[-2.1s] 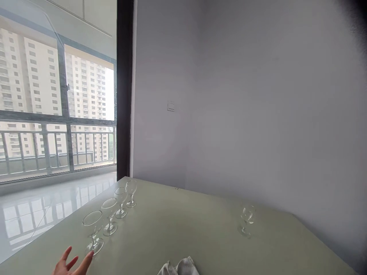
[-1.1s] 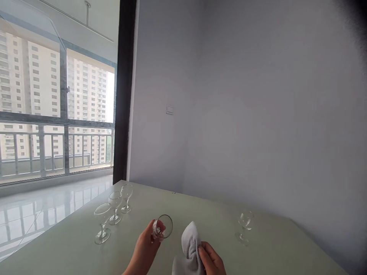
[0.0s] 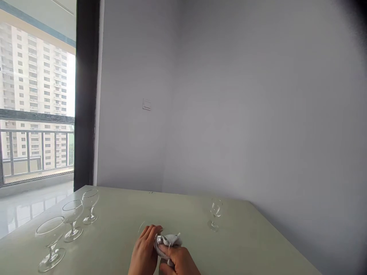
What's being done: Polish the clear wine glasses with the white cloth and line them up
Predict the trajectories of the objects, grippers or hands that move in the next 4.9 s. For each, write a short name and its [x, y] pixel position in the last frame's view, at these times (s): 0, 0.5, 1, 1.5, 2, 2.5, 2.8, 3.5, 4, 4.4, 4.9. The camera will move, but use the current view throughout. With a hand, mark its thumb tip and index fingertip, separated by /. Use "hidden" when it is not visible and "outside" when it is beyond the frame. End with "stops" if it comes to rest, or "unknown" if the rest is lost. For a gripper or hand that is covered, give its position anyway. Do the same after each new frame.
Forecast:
clear wine glass: [160, 241] [163, 242] [169, 240] [168, 235] [170, 234] [160, 267] [167, 257] [171, 234] [181, 238] [176, 241] [173, 237]
white cloth: [169, 244] [174, 242] [184, 247] [183, 248] [187, 248] [183, 254] [197, 238] [165, 232] [186, 235] [177, 238] [177, 225]
left hand: [151, 244]/[162, 231] [159, 244]/[166, 236] [167, 245]/[164, 249] [164, 241]/[163, 240] [163, 240]/[165, 231] [162, 257]/outside [165, 250]/[171, 267] [170, 243]/[174, 245] [176, 253]/[185, 258] [171, 246]/[172, 272] [168, 240]/[169, 253]
right hand: [162, 267]/[156, 245] [171, 260]/[164, 251] [182, 255]/[177, 250] [179, 244]/[175, 239] [180, 237]/[177, 236] outside [190, 250]/[176, 238] [171, 246]/[165, 228] [191, 217]/[181, 226] [183, 228]/[171, 248] [178, 241]/[174, 227]

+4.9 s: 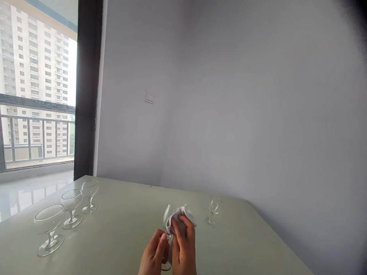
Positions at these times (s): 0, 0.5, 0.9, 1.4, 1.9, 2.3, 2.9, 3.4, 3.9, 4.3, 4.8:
clear wine glass: [171, 231] [159, 219] [163, 221] [163, 221] [156, 224] [155, 234] [146, 220] [149, 218] [147, 219] [145, 218] [147, 223]
white cloth: [177, 222] [168, 234] [166, 238] [169, 242] [165, 256] [170, 251] [175, 228] [168, 251] [165, 257] [163, 255] [153, 265]
left hand: [166, 235]/[166, 247] [157, 224]/[159, 233] [162, 231]/[159, 223] [162, 230]/[162, 218] [160, 231]/[156, 222] [169, 236]/[164, 236] [152, 224]/[150, 220] [156, 227]/[153, 218] [157, 224]/[154, 220] [154, 220]/[150, 219] [158, 224]/[155, 228]
right hand: [175, 236]/[172, 222] [169, 241]/[162, 243] [164, 231]/[159, 227] [166, 241]/[162, 242] [163, 232]/[160, 234] [170, 230]/[168, 232] [176, 226]/[171, 219] [169, 231]/[168, 232] [169, 231]/[167, 232] [170, 231]/[166, 235] [153, 260]/[152, 253]

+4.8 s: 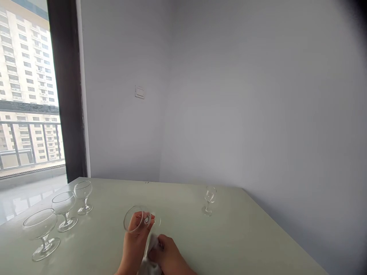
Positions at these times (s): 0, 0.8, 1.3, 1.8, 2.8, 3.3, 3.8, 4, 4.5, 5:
clear wine glass: [140, 219] [165, 219] [232, 206] [223, 201] stops
clear wine glass: [42, 232] [42, 232] [42, 232] [42, 232] [42, 232] [42, 232] [44, 240] [89, 226] [156, 214] [154, 223]
white cloth: [150, 257] [155, 238] [155, 238] [155, 238] [153, 251] [154, 253] [155, 256] [156, 257] [188, 236] [157, 238]
left hand: [154, 219]/[151, 223] [165, 236]/[155, 220] [169, 243]/[171, 236] [168, 244]/[172, 239] [147, 218]/[147, 219] [53, 240]/[25, 249] [68, 232]/[62, 231] [100, 228]/[97, 225] [150, 220]/[152, 220] [149, 225]/[150, 228]
right hand: [151, 253]/[150, 246] [166, 230]/[166, 231] [225, 213]/[225, 219] [218, 208]/[220, 211] [157, 270]/[152, 255] unknown

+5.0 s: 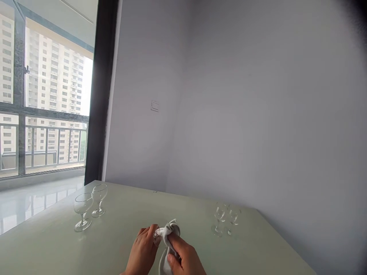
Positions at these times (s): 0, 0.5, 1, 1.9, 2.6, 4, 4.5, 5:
clear wine glass: [164, 233] [168, 240] [173, 246] [173, 239] [168, 246] [176, 237] [181, 243] [179, 244]
white cloth: [168, 247] [171, 261] [183, 257] [184, 256] [181, 259] [168, 236] [188, 242] [177, 242]
left hand: [158, 235]/[158, 239] [158, 239]/[165, 234] [165, 253]/[167, 251] [168, 247]/[166, 250] [166, 249]/[165, 247] unknown
right hand: [171, 262]/[161, 234] [172, 252]/[169, 249] [184, 263]/[180, 258] [186, 252]/[184, 247] [182, 270]/[174, 262] [165, 262]/[165, 234] [194, 227]/[187, 221] [191, 228]/[182, 257]

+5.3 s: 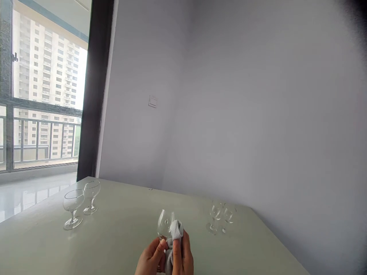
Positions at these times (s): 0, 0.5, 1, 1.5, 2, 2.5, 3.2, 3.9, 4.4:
clear wine glass: [165, 231] [163, 229] [161, 228] [159, 232] [149, 225] [152, 231] [144, 224] [138, 238] [146, 228]
white cloth: [175, 242] [163, 242] [175, 251] [164, 257] [157, 262] [149, 260] [163, 267] [162, 258] [166, 265]
left hand: [165, 239]/[167, 252] [154, 237]/[165, 253] [159, 231]/[163, 226] [161, 238]/[165, 235] [154, 226]/[156, 237] [157, 230]/[154, 248] [154, 228]/[156, 229] [159, 234]/[158, 231] [160, 234]/[159, 234]
right hand: [178, 240]/[177, 229] [157, 250]/[155, 244] [176, 229]/[172, 233] [164, 241]/[154, 247] [161, 246]/[157, 254] [151, 265]/[145, 253] [163, 247]/[163, 249] [163, 249]/[164, 252] [167, 242]/[165, 242]

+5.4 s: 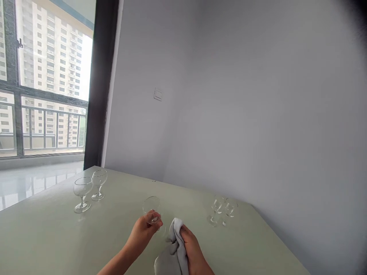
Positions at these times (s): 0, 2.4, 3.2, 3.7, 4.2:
clear wine glass: [154, 215] [242, 216] stops
clear wine glass: [83, 193] [83, 193] [83, 193] [81, 194] [105, 191]
left hand: [163, 222]/[160, 226] [171, 240]/[174, 239] [138, 209]/[136, 207] [90, 187]/[85, 187] [112, 192]/[109, 191]
right hand: [177, 225]/[173, 232] [241, 230]/[240, 227] unknown

